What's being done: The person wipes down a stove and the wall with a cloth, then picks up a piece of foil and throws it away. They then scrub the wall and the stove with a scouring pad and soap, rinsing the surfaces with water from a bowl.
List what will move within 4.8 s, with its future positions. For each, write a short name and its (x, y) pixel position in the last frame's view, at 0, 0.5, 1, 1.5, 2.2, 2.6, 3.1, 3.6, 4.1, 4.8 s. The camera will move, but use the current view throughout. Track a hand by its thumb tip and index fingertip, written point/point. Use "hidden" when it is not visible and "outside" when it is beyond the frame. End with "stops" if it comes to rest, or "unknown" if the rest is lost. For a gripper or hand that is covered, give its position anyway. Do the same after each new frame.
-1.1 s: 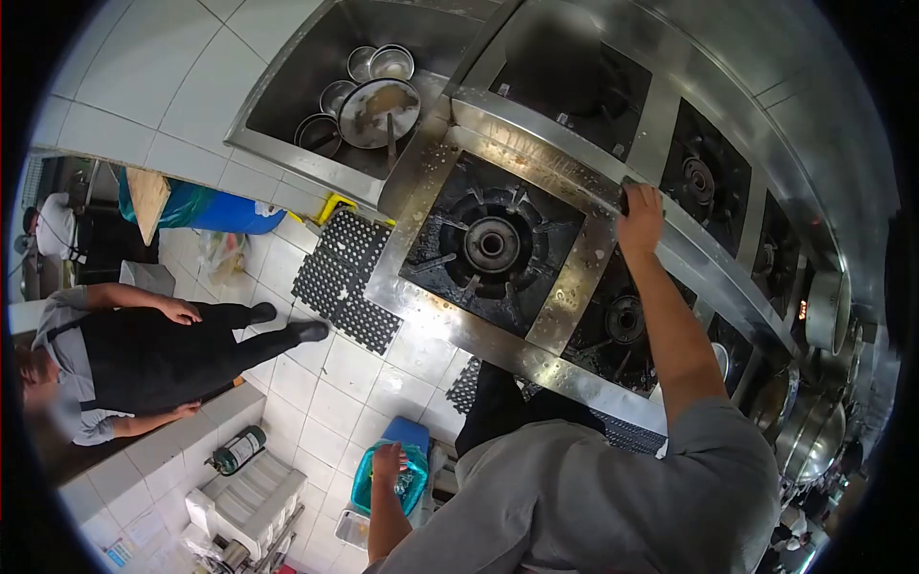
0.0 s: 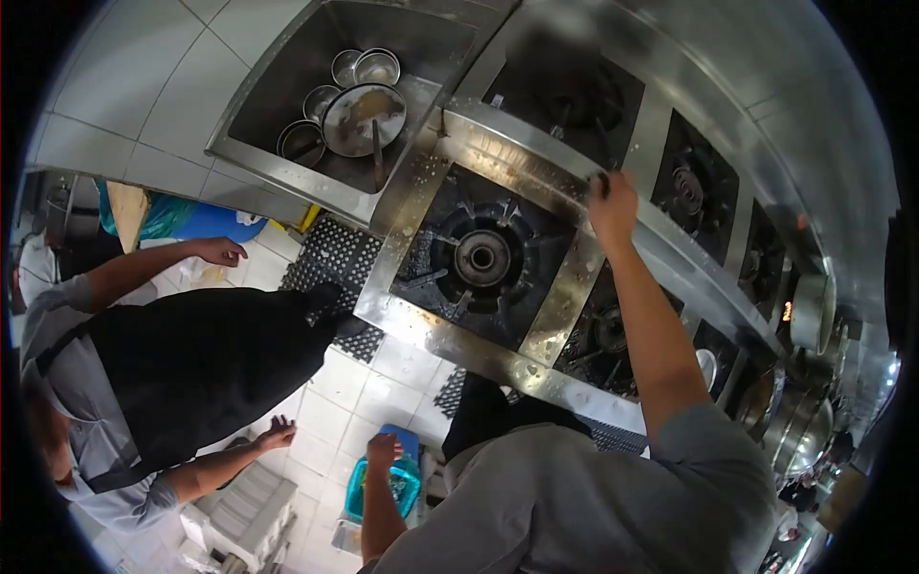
green scouring pad: (603, 184) (579, 171) (705, 352) (679, 368) (743, 295) (651, 214) (723, 282) (646, 333) (661, 367) (696, 353)
left hand: (394, 433)/(397, 436) (403, 423)/(404, 428) (419, 401)/(418, 406) (452, 457)/(449, 463) (450, 466)/(449, 472) (438, 466)/(436, 471) (472, 422)/(467, 433) (647, 306)/(650, 309) (653, 355)/(659, 346) (645, 344)/(652, 338)
right hand: (595, 186)/(598, 178) (576, 177)/(578, 160) (732, 347)/(725, 335) (674, 377)/(680, 363) (744, 297)/(749, 288) (631, 224)/(640, 203) (708, 295)/(716, 275) (643, 353)/(653, 320) (667, 381)/(670, 358) (713, 353)/(702, 351)

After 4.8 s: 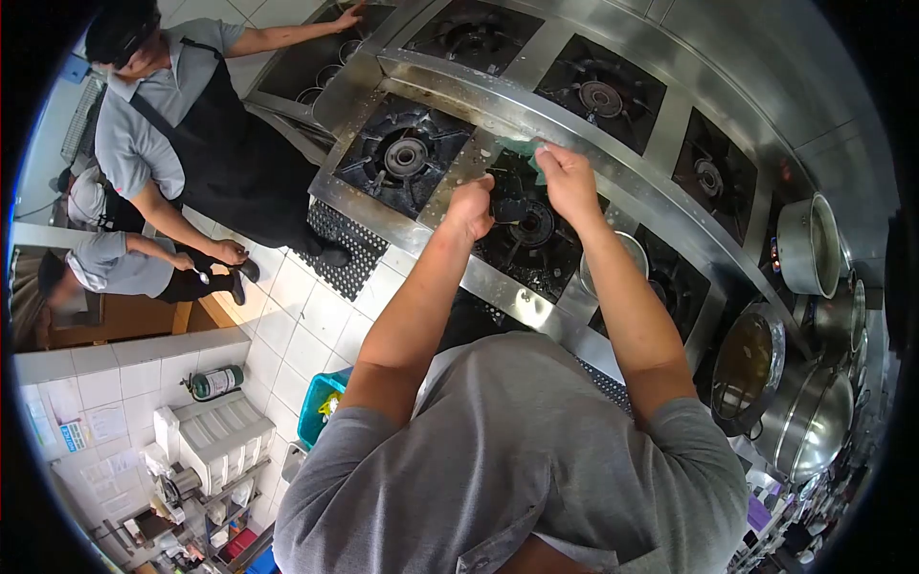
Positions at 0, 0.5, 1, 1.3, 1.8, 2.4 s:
green scouring pad: (523, 155) (547, 185) (739, 232) (670, 184) (735, 273) (647, 203)
left hand: (491, 172)/(505, 173) (530, 149)/(558, 173) (367, 229)/(390, 235) (396, 242)/(411, 250) (419, 230)/(426, 237) (394, 214)/(405, 220)
right hand: (541, 152)/(541, 162) (548, 210)/(552, 172) (730, 239)/(742, 229) (653, 200)/(666, 181) (728, 273)/(732, 266) (643, 221)/(645, 219)

